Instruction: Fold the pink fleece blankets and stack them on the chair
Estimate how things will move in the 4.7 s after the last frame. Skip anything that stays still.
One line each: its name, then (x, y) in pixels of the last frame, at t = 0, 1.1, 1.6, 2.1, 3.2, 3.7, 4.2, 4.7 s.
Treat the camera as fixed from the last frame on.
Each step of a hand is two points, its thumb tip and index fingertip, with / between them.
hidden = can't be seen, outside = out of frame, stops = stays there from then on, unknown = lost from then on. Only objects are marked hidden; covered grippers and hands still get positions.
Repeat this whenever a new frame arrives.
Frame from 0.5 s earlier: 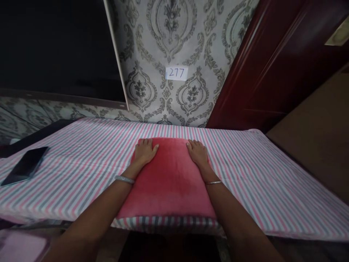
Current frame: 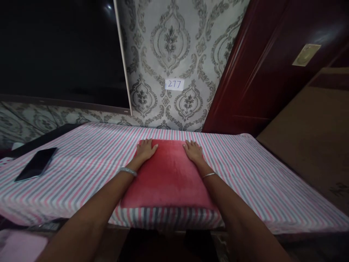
left hand: (157, 146)/(152, 141) (161, 150)/(158, 143) (161, 149)/(159, 143) (162, 149)/(159, 142) (169, 147)/(167, 140) (169, 149)/(166, 143) (156, 144)/(152, 144) (178, 170)/(174, 157)
right hand: (184, 145)/(186, 141) (191, 148)/(191, 144) (165, 177)/(167, 163) (208, 184)/(208, 172) (180, 146)/(178, 143) stops

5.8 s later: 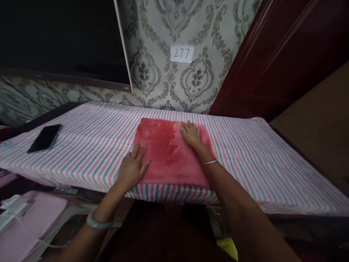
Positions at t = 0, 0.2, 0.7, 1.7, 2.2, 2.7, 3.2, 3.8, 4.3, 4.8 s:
left hand: (148, 160)/(145, 148) (150, 155)/(150, 143) (154, 157)/(154, 145) (158, 127)/(156, 120) (159, 130)/(156, 124) (158, 130)/(156, 124) (158, 131)/(155, 125) (158, 131)/(156, 124) (158, 131)/(156, 124) (175, 127)/(173, 121)
right hand: (182, 128)/(181, 123) (164, 146)/(162, 136) (193, 157)/(195, 146) (164, 134)/(163, 125) (192, 131)/(194, 125) (187, 126)/(190, 122) (165, 128)/(165, 124) (194, 127)/(195, 126) (187, 126)/(188, 126) (188, 126)/(189, 126)

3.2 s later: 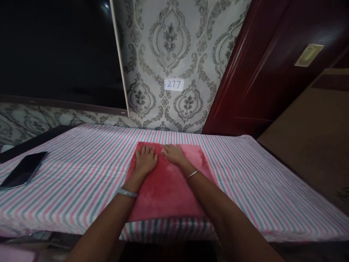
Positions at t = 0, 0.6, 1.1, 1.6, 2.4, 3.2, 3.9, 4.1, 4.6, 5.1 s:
left hand: (156, 155)/(153, 148) (155, 155)/(153, 148) (156, 155)/(153, 147) (173, 150)/(170, 143) (150, 149)/(147, 145) (183, 174)/(179, 161) (147, 180)/(144, 167) (147, 179)/(144, 166) (172, 196)/(168, 176) (143, 201)/(143, 180)
right hand: (163, 151)/(162, 146) (192, 148)/(192, 147) (185, 148)/(185, 148) (185, 148)/(186, 148) (185, 148)/(186, 148) (185, 148)/(187, 148) (185, 148)/(187, 148) (187, 147)/(188, 144) (174, 193)/(179, 173) (203, 199)/(208, 179)

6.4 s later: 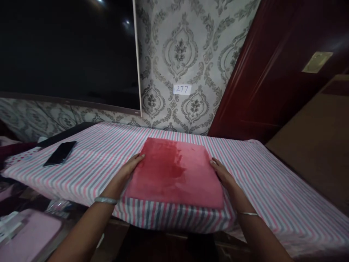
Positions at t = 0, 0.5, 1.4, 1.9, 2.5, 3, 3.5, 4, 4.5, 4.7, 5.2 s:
folded pink fleece blanket: (176, 170) (176, 169) (177, 155) (174, 167) stops
right hand: (209, 160)/(210, 157) (205, 154)/(198, 161) (211, 162)/(207, 164) (207, 181)/(206, 173) (208, 182)/(207, 177) (192, 143)/(195, 137) (185, 148)/(188, 146) (185, 148)/(188, 146) (188, 155)/(191, 149) (194, 174)/(194, 163) (204, 182)/(207, 171)

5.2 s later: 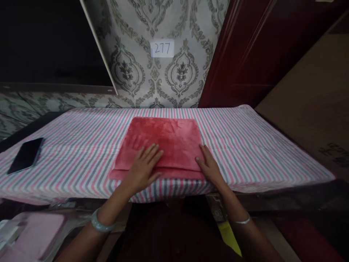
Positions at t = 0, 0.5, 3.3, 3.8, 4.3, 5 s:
left hand: (160, 170)/(162, 152) (161, 172)/(171, 156) unknown

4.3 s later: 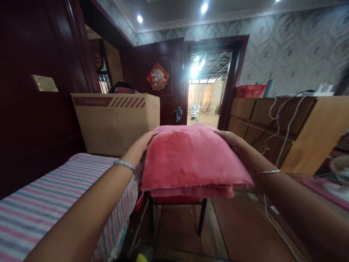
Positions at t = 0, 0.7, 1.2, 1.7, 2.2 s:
left hand: (161, 133)/(161, 134) (163, 134)/(162, 130) (185, 139)/(180, 133) (179, 137)/(176, 132) (139, 159)/(139, 149)
right hand: (212, 132)/(210, 133) (208, 132)/(209, 129) (192, 135)/(192, 132) (192, 133)/(192, 132) (195, 130)/(195, 128)

